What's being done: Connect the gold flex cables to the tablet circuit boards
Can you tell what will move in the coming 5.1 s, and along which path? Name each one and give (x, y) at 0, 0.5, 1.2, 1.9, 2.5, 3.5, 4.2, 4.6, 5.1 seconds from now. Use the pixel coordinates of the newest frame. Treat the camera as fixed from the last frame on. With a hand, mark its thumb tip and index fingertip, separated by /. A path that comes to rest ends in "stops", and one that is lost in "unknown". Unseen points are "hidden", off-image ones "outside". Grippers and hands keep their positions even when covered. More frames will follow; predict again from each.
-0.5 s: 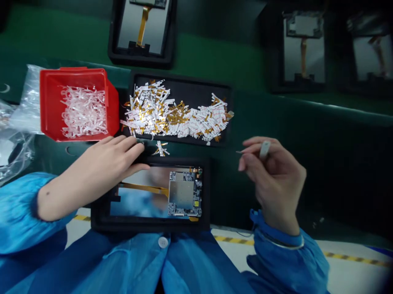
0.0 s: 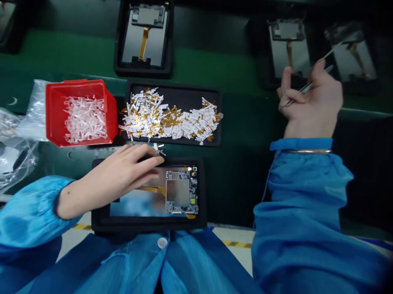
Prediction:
metal tweezers: (282, 111) (310, 85) (379, 34) (352, 252) (222, 170) (243, 154) (221, 149) stops
open tablet in black tray: (150, 194) (151, 192) (224, 110) (301, 56) (301, 56) (301, 56) hidden hidden hidden
open tablet in black tray: (289, 51) (289, 51) outside (281, 73) (165, 191) stops
small gold flex cable: (284, 98) (344, 42) hidden hidden (195, 166) (193, 171) stops
left hand: (156, 173)/(161, 159) (124, 168)/(116, 159) (207, 69)/(198, 86) (239, 20)/(227, 45) (176, 171)/(183, 152) (181, 176)/(192, 167) (183, 182)/(193, 173) (180, 185)/(192, 177) (181, 187)/(194, 178)

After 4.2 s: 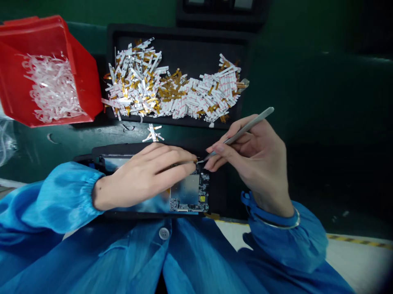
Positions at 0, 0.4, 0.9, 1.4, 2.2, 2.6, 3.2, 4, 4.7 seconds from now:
metal tweezers: (238, 134) (239, 134) (241, 132) (316, 206) (209, 248) (204, 246) (202, 245) (200, 242) (208, 226)
left hand: (180, 176)/(195, 166) (177, 179)/(193, 170) (178, 182)/(196, 170) (176, 180)/(200, 169) (196, 205)/(202, 206) (189, 206)/(191, 206) (185, 204)/(189, 205) (184, 204)/(189, 203) (185, 209)/(196, 210)
right hand: (210, 145)/(233, 137) (210, 146)/(230, 137) (208, 148)/(228, 139) (284, 195)/(261, 201) (202, 221)/(200, 220) (200, 221)/(198, 219) (201, 220)/(197, 217) (202, 217)/(198, 217) (199, 217)/(198, 215)

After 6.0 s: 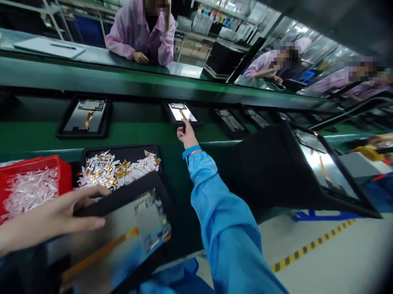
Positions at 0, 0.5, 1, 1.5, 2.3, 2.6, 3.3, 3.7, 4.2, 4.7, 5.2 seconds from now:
metal tweezers: hidden hidden hidden (127, 181) (148, 189) (151, 201) (152, 193) (152, 189) (154, 185) stops
open tablet in black tray: hidden (176, 109) (199, 127) (199, 127) (199, 127) (199, 127) (199, 127) hidden hidden hidden hidden
open tablet in black tray: (182, 113) (201, 110) (122, 217) (120, 254) stops
small gold flex cable: hidden hidden hidden hidden (133, 203) (139, 205) (138, 207) (140, 207) (142, 207) stops
right hand: (185, 116)/(181, 118) (206, 120)/(211, 130) (156, 181)/(155, 182) (122, 187)/(123, 187) (136, 198)/(134, 199) (142, 203)/(138, 205) (145, 207)/(140, 209) (148, 184)/(153, 193) (143, 194)/(154, 185) stops

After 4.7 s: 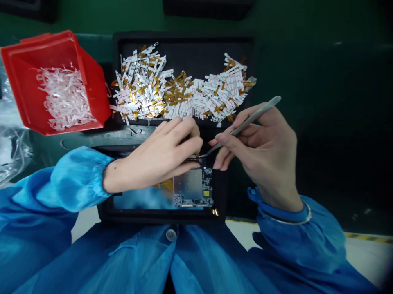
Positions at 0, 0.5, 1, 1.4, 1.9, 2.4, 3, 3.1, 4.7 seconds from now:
metal tweezers: (242, 126) (242, 127) (246, 126) (304, 202) (234, 242) (229, 241) (218, 249) (218, 249) (210, 229)
open tablet in black tray: (161, 184) (161, 184) (161, 184) (161, 184) (157, 183) (154, 176) outside stops
left hand: (199, 166)/(193, 153) (185, 172)/(194, 161) (179, 173)/(196, 160) (177, 169)/(201, 163) (177, 168)/(196, 155) (187, 158)/(197, 147) (205, 200)/(203, 199) (204, 199)/(204, 200) (186, 211)/(201, 219)
right hand: (210, 138)/(237, 127) (211, 138)/(237, 129) (211, 143)/(238, 129) (339, 174)/(299, 200) (208, 216)/(215, 222) (210, 215)/(209, 216) (213, 220)/(210, 219) (211, 219)/(208, 218) (208, 211)/(204, 213)

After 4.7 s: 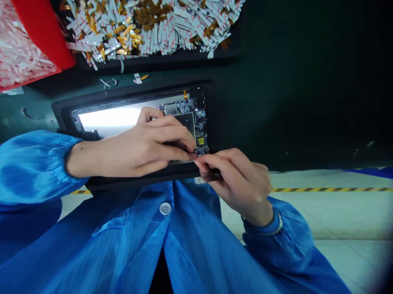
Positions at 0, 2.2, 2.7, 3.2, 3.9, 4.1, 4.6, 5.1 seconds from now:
metal tweezers: (206, 178) hidden outside (155, 25) outside hidden hidden (233, 90)

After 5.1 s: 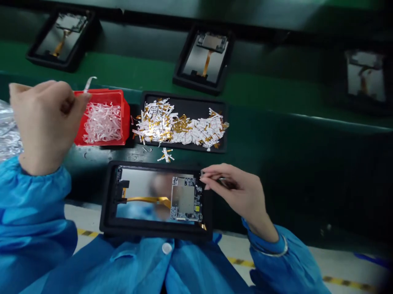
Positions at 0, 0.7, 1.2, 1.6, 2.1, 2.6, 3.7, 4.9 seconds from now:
metal tweezers: (225, 182) (209, 174) (210, 174) (253, 162) (223, 157) (220, 157) (256, 200) (200, 247)
small gold flex cable: (196, 172) (182, 172) (183, 172) (188, 173) (194, 175) (193, 174) hidden hidden
right hand: (205, 176)/(202, 175) (193, 173)/(192, 175) (192, 173)/(190, 175) (235, 165)/(224, 168) (202, 168)/(219, 160) (200, 166)/(215, 160) (240, 196)/(230, 213) (202, 231)/(196, 233)

